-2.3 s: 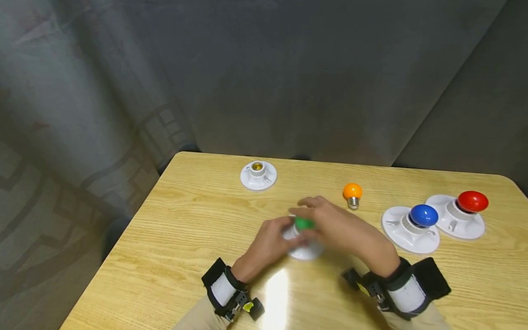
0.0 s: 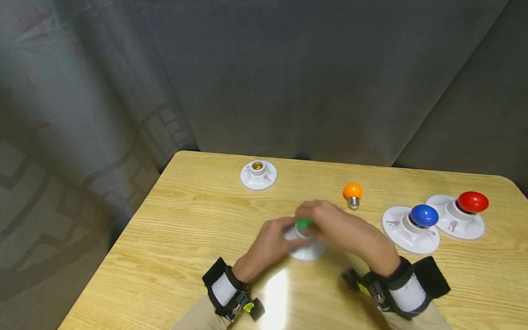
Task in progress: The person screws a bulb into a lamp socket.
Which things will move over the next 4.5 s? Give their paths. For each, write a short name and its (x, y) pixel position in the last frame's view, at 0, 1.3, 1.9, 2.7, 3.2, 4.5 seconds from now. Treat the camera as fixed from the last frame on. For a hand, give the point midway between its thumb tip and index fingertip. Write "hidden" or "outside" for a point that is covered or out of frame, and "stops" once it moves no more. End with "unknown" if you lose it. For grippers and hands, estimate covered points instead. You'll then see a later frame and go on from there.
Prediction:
right hand: (303, 231) (303, 217) (306, 232) (304, 231) (305, 231) (299, 218)

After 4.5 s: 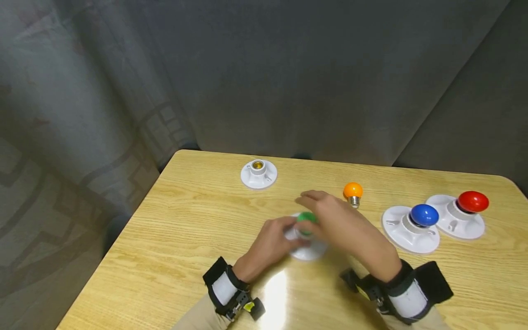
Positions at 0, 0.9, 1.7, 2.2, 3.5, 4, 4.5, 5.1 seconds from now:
right hand: (300, 217) (307, 232) (308, 223) (305, 223) (309, 235) (310, 231) (307, 228) (309, 233)

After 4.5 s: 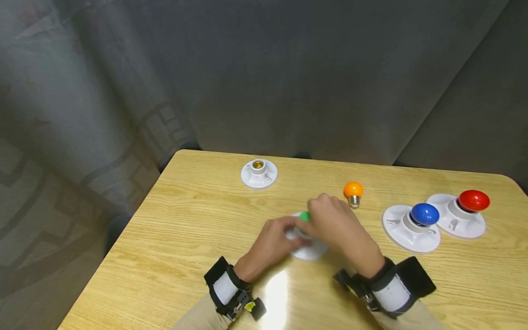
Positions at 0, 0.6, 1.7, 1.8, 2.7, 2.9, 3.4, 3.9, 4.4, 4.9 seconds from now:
white lamp socket: (306, 239) (306, 239) (305, 239) (305, 239) (306, 239) (306, 239) (305, 240) (305, 239) (326, 235) (348, 232)
green bulb: (304, 217) (305, 224) (303, 222) (303, 221) (306, 221) (305, 225) (304, 225) (304, 223) (328, 218) (350, 214)
left hand: (314, 236) (311, 237) (312, 234) (312, 234) (312, 234) (311, 234) (312, 234) (311, 234) (305, 224) (287, 207)
right hand: (307, 227) (309, 232) (315, 234) (316, 234) (301, 222) (307, 231) (308, 234) (303, 233) (332, 227) (350, 220)

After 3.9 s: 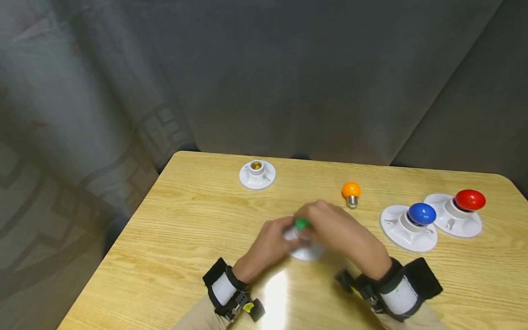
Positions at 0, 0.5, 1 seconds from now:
white lamp socket: (304, 239) (325, 235) (346, 232)
green bulb: (302, 224) (326, 219) (348, 214)
left hand: (310, 235) (303, 224) (285, 208)
right hand: (301, 233) (330, 227) (348, 220)

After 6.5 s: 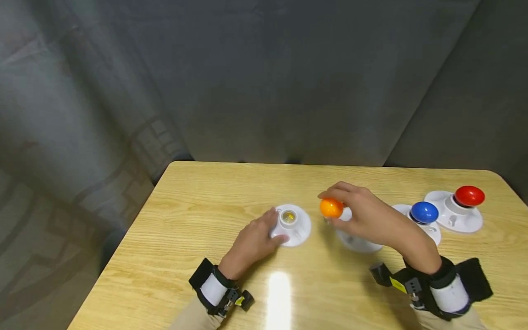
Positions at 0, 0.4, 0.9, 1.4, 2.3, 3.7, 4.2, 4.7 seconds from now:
white lamp socket: (290, 225) (299, 231) (300, 234) (303, 240) stops
orange bulb: (331, 208) (316, 210) (304, 215) (304, 221) (303, 226) (301, 220) (302, 225) (302, 226)
left hand: (286, 224) (294, 230) (296, 232) (300, 238) (300, 235) (302, 240) (300, 237) (301, 236)
right hand: (329, 210) (316, 213) (305, 220) (305, 225) (309, 228) (299, 220) (303, 220) (310, 230)

